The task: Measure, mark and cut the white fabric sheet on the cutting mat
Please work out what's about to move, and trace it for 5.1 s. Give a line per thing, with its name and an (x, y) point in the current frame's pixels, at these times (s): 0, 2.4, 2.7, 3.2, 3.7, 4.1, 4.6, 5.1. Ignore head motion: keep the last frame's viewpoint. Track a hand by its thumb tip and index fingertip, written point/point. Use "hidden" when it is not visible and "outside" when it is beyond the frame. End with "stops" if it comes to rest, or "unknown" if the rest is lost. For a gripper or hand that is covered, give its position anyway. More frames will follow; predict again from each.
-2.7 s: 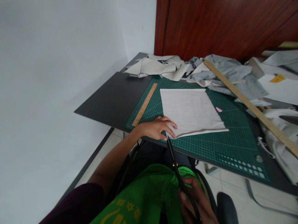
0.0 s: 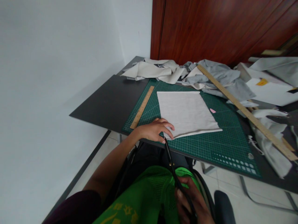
left hand: (164, 143)/(172, 141) (166, 146)/(174, 140) (167, 146)/(174, 139) (166, 136)/(171, 140) (165, 131)/(171, 140) (166, 130)/(171, 138) (169, 133)/(170, 138) (176, 140)/(172, 136)
right hand: (179, 187)/(176, 183) (186, 190)/(179, 183) (178, 182)/(174, 179) (183, 190)/(177, 183) (182, 191)/(177, 185) (182, 186)/(178, 178) (185, 191)/(179, 184) (183, 191)/(179, 185)

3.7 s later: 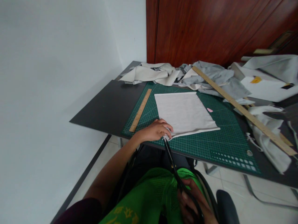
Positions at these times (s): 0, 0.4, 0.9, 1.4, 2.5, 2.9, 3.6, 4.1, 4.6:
black tailor scissors: (176, 174) (175, 171) (176, 174) (175, 174) (177, 172) (175, 168) (174, 165) stops
left hand: (164, 133)/(171, 141) (165, 131)/(170, 140) (168, 135)/(169, 139) (175, 141)/(171, 137) (177, 136)/(171, 136) (178, 137)/(172, 137) (179, 136)/(171, 137) (179, 135)/(171, 136) (173, 128)/(174, 130)
right hand: (183, 191)/(178, 186) (182, 186)/(179, 179) (185, 191)/(180, 184) (183, 191)/(180, 186) (184, 187)/(182, 184) (178, 181)/(177, 178) (176, 178)/(177, 174) (178, 178)/(176, 174) (180, 179)/(178, 174)

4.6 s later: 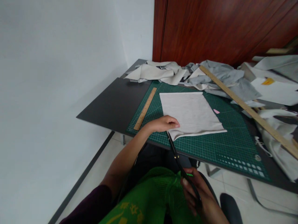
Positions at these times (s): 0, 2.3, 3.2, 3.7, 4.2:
black tailor scissors: (179, 164) hidden (188, 125) (207, 125) (255, 127)
left hand: (177, 128)/(179, 130) (168, 138)/(168, 141) (183, 135)/(181, 138) (180, 132)/(181, 131) (190, 153)/(184, 142)

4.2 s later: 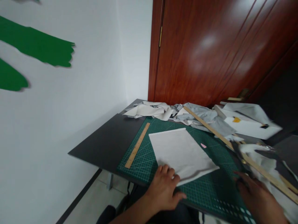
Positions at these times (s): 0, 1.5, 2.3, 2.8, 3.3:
black tailor scissors: (243, 163) (192, 157) (196, 167) (195, 156) (194, 159)
white hemmed fabric sheet: (179, 153) (164, 150) (160, 144) (163, 142) (164, 145)
left hand: (187, 199)/(179, 182) (191, 207)/(185, 173) (166, 158)/(163, 148) (178, 182)/(181, 171) (178, 187)/(178, 185)
right hand: (238, 181)/(231, 172) (199, 174)/(190, 164) (204, 185)/(194, 171) (199, 171)/(194, 158) (196, 173)/(192, 162)

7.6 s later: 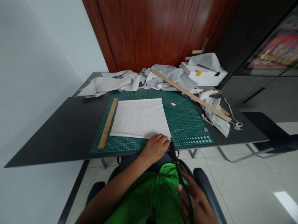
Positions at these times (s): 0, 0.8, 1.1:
black tailor scissors: (178, 169) (176, 161) (176, 161)
right hand: (179, 183)/(177, 172) (176, 172)/(176, 164) (176, 169)/(175, 161)

